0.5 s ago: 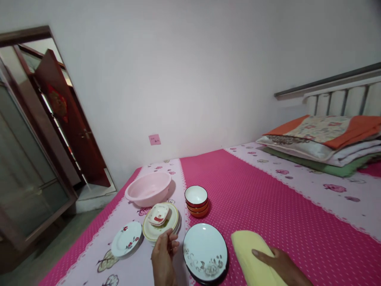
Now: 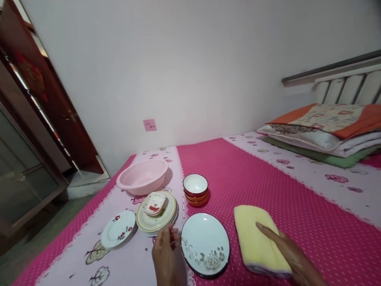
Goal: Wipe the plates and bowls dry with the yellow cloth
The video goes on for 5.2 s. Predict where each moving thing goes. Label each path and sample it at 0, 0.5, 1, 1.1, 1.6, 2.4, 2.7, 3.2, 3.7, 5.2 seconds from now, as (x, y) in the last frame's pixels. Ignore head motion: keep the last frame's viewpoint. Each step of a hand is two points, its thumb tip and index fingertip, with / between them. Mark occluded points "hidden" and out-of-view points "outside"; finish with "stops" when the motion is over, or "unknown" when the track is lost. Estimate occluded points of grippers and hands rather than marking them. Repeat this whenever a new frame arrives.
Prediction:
yellow cloth: (260, 239) (208, 244) (204, 238) (202, 238) (239, 213) (229, 226) (228, 225) (228, 224) (240, 213) (209, 215)
dark-rimmed white plate with gray flowers: (205, 243) (205, 243) (205, 243) (205, 243) (205, 243) (207, 243) (207, 241) (207, 237) (204, 231) (214, 238)
left hand: (169, 225)/(171, 226) (195, 225)/(198, 220) (198, 232)/(191, 215) (195, 233)/(189, 216) (176, 228)/(176, 230) (187, 240)/(185, 245) (188, 233)/(186, 238) (196, 231)/(196, 228) (190, 231)/(192, 224) (190, 230)/(201, 218)
right hand: (262, 231)/(256, 226) (209, 233)/(207, 225) (213, 225)/(213, 228) (213, 225)/(211, 226) (235, 211)/(237, 208) (226, 231)/(227, 223) (226, 230)/(226, 222) (226, 229)/(226, 222) (239, 209)/(240, 208) (212, 229)/(207, 209)

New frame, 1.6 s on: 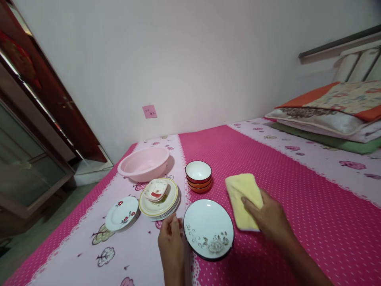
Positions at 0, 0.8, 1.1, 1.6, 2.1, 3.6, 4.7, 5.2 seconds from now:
yellow cloth: (245, 200) (232, 212) (232, 211) (231, 210) (245, 200) (212, 202) (206, 223) (205, 221)
dark-rimmed white plate with gray flowers: (208, 228) (209, 229) (210, 226) (210, 223) (207, 217) (218, 224) (206, 225) (207, 221)
left hand: (178, 214)/(178, 215) (189, 225)/(187, 230) (191, 219)/(188, 223) (198, 217)/(198, 214) (192, 217)/(195, 210) (193, 216)/(204, 205) (192, 216)/(196, 208) (189, 215)/(197, 207)
right hand: (241, 198)/(242, 195) (229, 216)/(230, 209) (229, 216)/(229, 208) (229, 215)/(229, 208) (244, 196)/(245, 195) (216, 215)/(210, 196) (221, 216)/(215, 219) (219, 240)/(206, 236)

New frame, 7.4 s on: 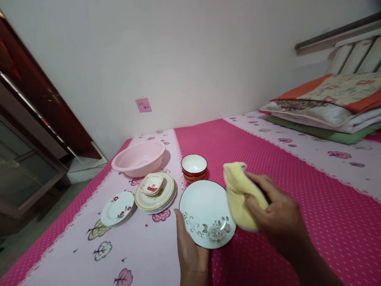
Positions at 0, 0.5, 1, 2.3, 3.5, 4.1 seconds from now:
yellow cloth: (242, 196) (210, 224) (257, 194) (215, 249) (198, 219) (228, 190)
dark-rimmed white plate with gray flowers: (207, 214) (207, 210) (210, 217) (191, 208) (212, 196) (205, 210)
left hand: (180, 207)/(191, 196) (184, 209)/(200, 202) (190, 206)/(193, 201) (175, 209)/(179, 201) (197, 214)/(189, 198) (187, 213)/(188, 196)
right hand: (249, 193)/(240, 176) (216, 245)/(204, 244) (260, 184)/(255, 186) (203, 209)/(198, 201) (200, 230)/(188, 215) (228, 190)/(225, 173)

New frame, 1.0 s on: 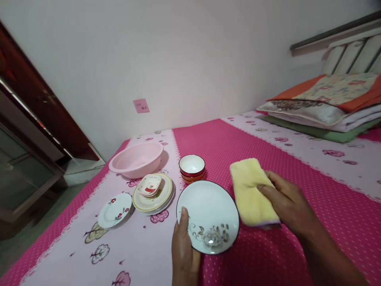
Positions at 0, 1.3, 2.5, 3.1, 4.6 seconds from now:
yellow cloth: (253, 193) (212, 249) (194, 220) (224, 190) (201, 232)
dark-rimmed white plate with gray flowers: (207, 217) (188, 209) (209, 196) (202, 211) (187, 208)
left hand: (188, 207)/(191, 202) (172, 210)/(177, 202) (194, 215)/(187, 198) (184, 214)/(186, 197) (169, 211)/(184, 198)
right hand: (255, 183)/(251, 185) (200, 210)/(195, 201) (196, 231)/(185, 215) (224, 190)/(222, 173) (196, 249)/(186, 253)

